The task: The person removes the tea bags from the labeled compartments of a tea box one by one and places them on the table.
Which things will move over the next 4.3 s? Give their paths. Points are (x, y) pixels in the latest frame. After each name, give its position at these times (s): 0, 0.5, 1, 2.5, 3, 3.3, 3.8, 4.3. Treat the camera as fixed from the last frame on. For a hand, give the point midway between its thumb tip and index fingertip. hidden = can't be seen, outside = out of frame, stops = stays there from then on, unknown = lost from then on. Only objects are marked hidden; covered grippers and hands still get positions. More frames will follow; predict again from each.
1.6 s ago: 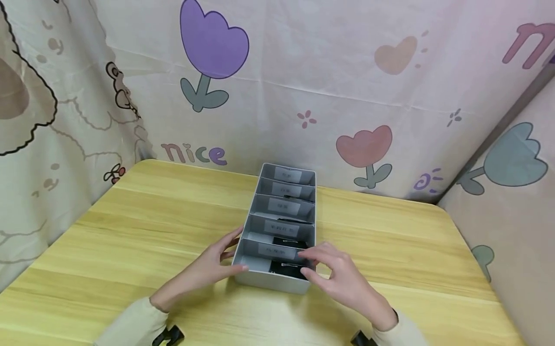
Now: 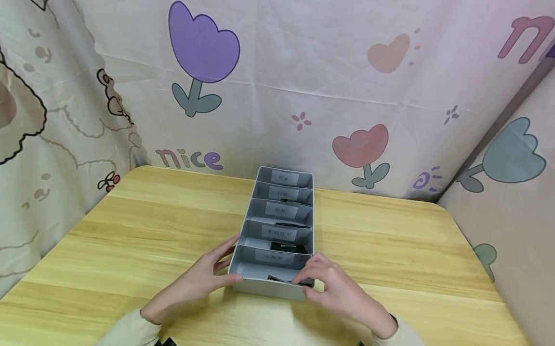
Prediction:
black tea bag with yellow label: (288, 281) (288, 280) (286, 268) (327, 225) (334, 228) (330, 231) (328, 239) (328, 238)
right hand: (293, 290) (295, 289) (294, 260) (333, 209) (338, 214) (336, 217) (331, 225) (332, 224)

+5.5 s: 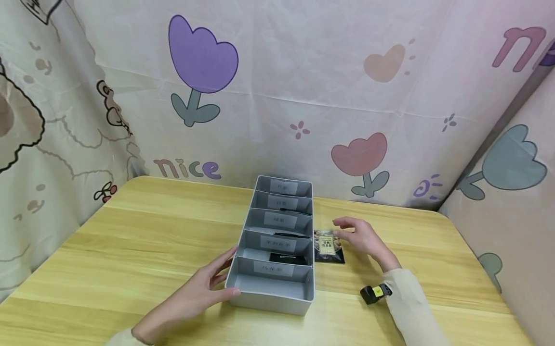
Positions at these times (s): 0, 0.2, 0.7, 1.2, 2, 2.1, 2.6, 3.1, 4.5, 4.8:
black tea bag with teal label: (288, 259) (288, 259) (288, 259) (288, 259) (287, 258) (287, 258) (288, 261) (288, 260) (298, 243) (301, 245)
right hand: (330, 228) (326, 225) (302, 244) (292, 260) (294, 269) (294, 269) (295, 268) (295, 268) (307, 228) (308, 228)

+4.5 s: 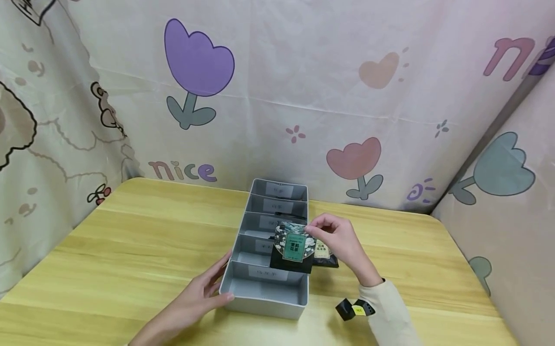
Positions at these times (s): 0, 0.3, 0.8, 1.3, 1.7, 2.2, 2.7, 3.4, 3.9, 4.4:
black tea bag with teal label: (293, 247) (296, 248) (297, 250) (303, 252) (307, 249) (330, 237) (346, 241) (354, 250) stops
right hand: (302, 232) (303, 232) (304, 233) (306, 235) (313, 233) (338, 223) (352, 226) (359, 238) stops

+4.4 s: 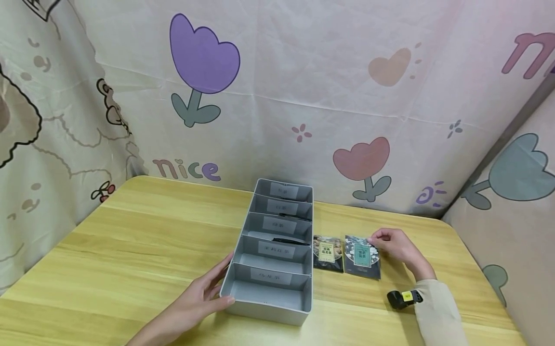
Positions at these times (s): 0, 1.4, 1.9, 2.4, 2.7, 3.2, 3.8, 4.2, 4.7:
black tea bag with teal label: (362, 257) (356, 267) stops
black tea bag with green label: (291, 241) (291, 241) (291, 241) (291, 241) (291, 241) (285, 246) (282, 249) (279, 252) (279, 245)
right hand: (366, 244) (352, 235) (316, 235) (299, 246) (298, 246) (300, 247) (300, 248) (300, 251) (304, 234)

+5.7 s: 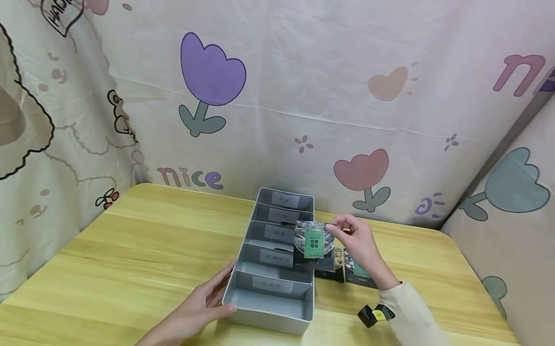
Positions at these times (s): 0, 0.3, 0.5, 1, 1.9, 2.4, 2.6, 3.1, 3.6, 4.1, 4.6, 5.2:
black tea bag with green label: (314, 245) (319, 247) (322, 248) (365, 244) (400, 265) (398, 269) (399, 270) (395, 275) stops
right hand: (325, 229) (329, 231) (332, 231) (378, 231) (410, 255) (407, 259) (406, 256) (407, 252) (407, 253) (389, 246) (351, 250) (311, 251)

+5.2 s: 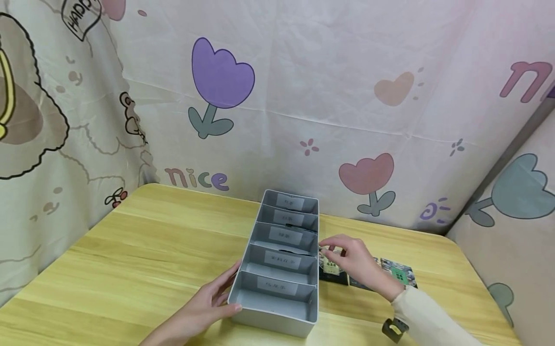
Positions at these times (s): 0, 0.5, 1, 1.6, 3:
black tea bag with green label: (295, 253) (295, 253) (295, 253) (296, 251) (307, 244)
right hand: (316, 253) (302, 259) (303, 259) (305, 255) (318, 231)

